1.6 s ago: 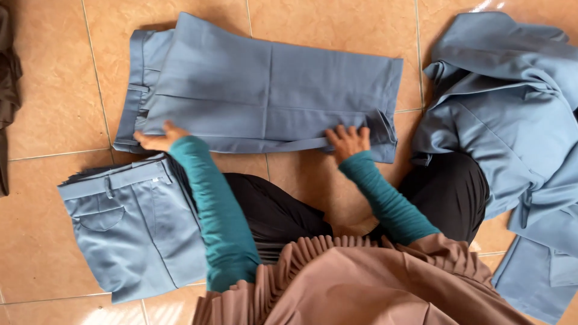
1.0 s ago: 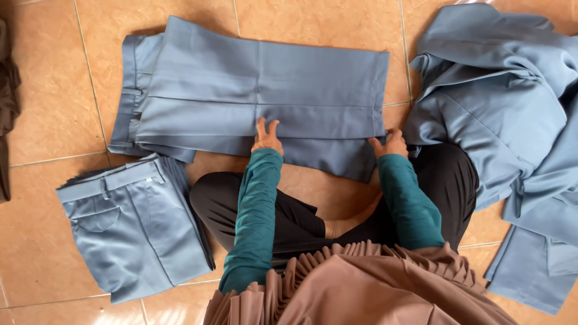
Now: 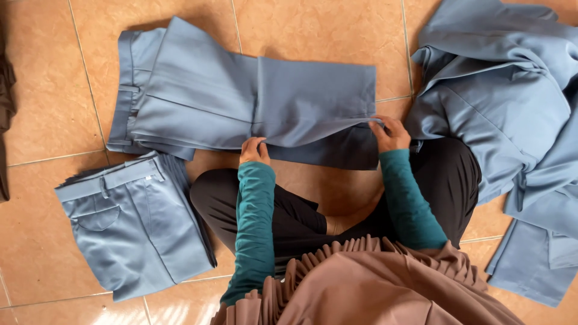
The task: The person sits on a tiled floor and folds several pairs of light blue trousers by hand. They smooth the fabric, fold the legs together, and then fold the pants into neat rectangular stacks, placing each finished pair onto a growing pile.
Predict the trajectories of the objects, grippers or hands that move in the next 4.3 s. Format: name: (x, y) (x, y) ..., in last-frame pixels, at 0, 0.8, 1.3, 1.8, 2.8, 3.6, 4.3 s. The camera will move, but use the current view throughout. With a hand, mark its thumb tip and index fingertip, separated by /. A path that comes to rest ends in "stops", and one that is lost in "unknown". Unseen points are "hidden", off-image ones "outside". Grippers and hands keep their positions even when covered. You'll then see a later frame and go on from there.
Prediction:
light blue trousers: (253, 102) (253, 106) (263, 96) (265, 95) (268, 96) (312, 108) (263, 106)
left hand: (263, 143)/(264, 139) (273, 135)/(294, 144) (255, 133)/(263, 147) (269, 146)/(271, 139) (271, 138)/(270, 132) (361, 113)/(351, 100) (264, 108)/(277, 108)
right hand: (370, 123)/(375, 117) (362, 110)/(378, 78) (390, 131)/(398, 110) (392, 128)/(395, 115) (385, 120)/(410, 111) (496, 100)/(500, 61) (313, 123)/(318, 92)

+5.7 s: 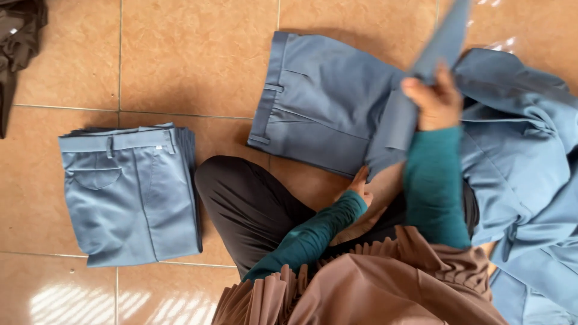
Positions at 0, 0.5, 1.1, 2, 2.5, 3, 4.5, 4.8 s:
light blue trousers: (348, 107) (330, 102) (324, 101) (313, 107) (328, 103) (336, 112) stops
left hand: (368, 190)/(370, 165) (332, 150)/(320, 152) (274, 119)/(239, 120) (398, 73)/(386, 76) (288, 95)/(274, 81) (293, 140)/(270, 132) (273, 144)/(264, 137) (284, 146)/(272, 141)
right hand: (404, 83)/(424, 55) (355, 143)/(358, 128) (378, 146)/(374, 136) (373, 150)/(376, 140) (350, 159)/(359, 139) (357, 176)/(370, 142) (370, 173)/(372, 168) (372, 164)/(377, 163)

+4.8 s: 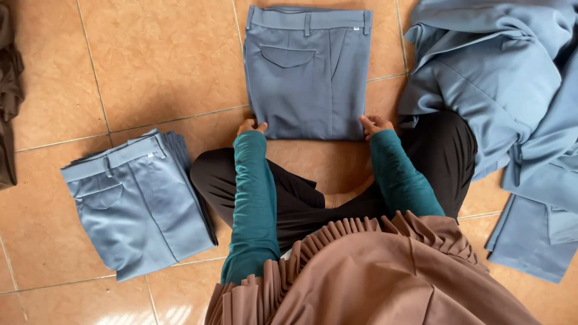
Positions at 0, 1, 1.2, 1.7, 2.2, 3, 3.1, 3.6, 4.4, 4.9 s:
left hand: (268, 125)/(256, 124) (268, 130)/(266, 132) (264, 131)/(264, 132) (269, 134)/(266, 134) (275, 132)/(265, 121) (286, 72)/(267, 56) (312, 68)/(302, 44) (264, 38)/(244, 24) (308, 37)/(294, 10) (293, 54)/(276, 40)
right hand: (358, 121)/(364, 119) (373, 113)/(375, 107) (380, 114)/(378, 101) (380, 106)/(383, 98) (377, 108)/(387, 91) (349, 67)/(365, 48) (332, 60)/(345, 36) (355, 17)/(357, 1) (338, 19)/outside (337, 47)/(342, 26)

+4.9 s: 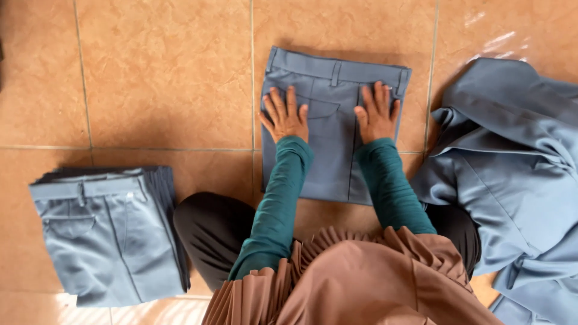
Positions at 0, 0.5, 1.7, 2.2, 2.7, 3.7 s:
light blue trousers: (332, 128) (336, 127) (113, 210) (130, 226) (113, 242) (113, 242)
left hand: (307, 107)/(291, 89) (297, 124)/(271, 121) (65, 208)/(56, 202) (85, 237)/(77, 238) (104, 198)/(78, 190) (130, 184)/(98, 176)
right hand: (356, 109)/(367, 88) (376, 126)/(394, 120) (152, 230)/(161, 199) (162, 237)/(174, 204) (115, 199)/(101, 186) (128, 185)/(120, 169)

